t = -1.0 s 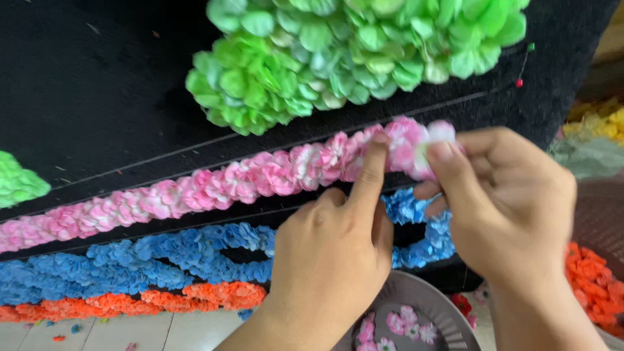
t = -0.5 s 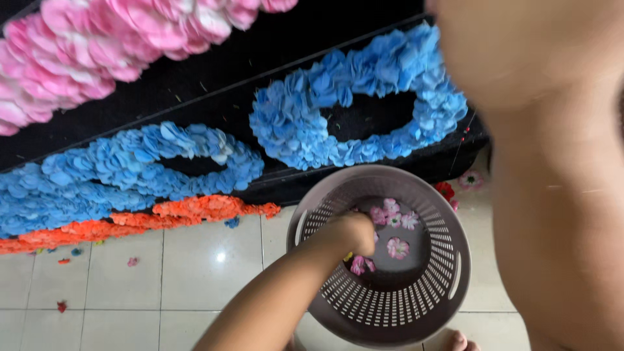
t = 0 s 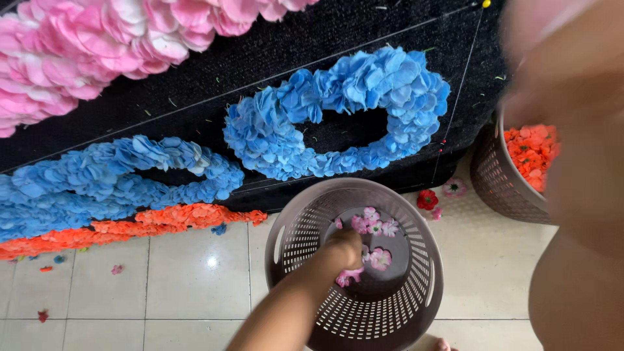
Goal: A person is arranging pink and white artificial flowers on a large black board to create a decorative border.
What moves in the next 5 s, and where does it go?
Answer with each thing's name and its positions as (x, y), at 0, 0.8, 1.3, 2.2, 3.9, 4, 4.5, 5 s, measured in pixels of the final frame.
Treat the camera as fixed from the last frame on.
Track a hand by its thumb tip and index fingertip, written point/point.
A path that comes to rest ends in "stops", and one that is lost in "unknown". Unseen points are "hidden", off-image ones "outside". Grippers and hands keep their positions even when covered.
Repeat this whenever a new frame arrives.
bright pink flower: hidden (430, 51) outside stops
small bunch of pink flowers: hidden (253, 127) (300, 38) outside hidden outside stops
pink and white flower: hidden hidden hidden hidden (328, 217) (286, 220) outside hidden
small bunch of pink and white flowers: hidden hidden hidden hidden hidden hidden (261, 173) (366, 20)
left hand: (357, 270)/(350, 261) (304, 120)/(289, 119) (346, 31)/outside outside (361, 236)/(367, 233) (341, 244)/(340, 236) (304, 188)/(316, 202) outside/(430, 2)
right hand: (577, 89)/(518, 121) (446, 65)/(429, 49) outside outside (466, 109)/(473, 109) (377, 196)/(372, 166) outside (508, 44)/(509, 1)

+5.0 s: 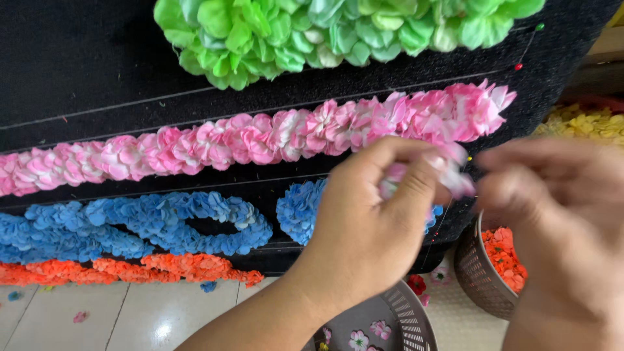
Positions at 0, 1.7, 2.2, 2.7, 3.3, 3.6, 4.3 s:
small bunch of pink and white flowers: (434, 174) (510, 97) hidden hidden (496, 109) stops
pink and white flower: hidden hidden hidden (375, 294) (532, 101) (532, 101) hidden
white flower with pink edges: hidden hidden hidden hidden (586, 162) (603, 125) (566, 94)
white and pink flower: hidden hidden hidden (349, 271) hidden hidden (470, 187)
left hand: (444, 164)/(456, 165) outside/(384, 341) outside/(397, 337) (380, 289)/(379, 285) (451, 233)/(535, 140) (433, 200)/(504, 124) (510, 193)/(512, 182)
right hand: (490, 184)/(488, 158) (506, 103)/(511, 128) unknown

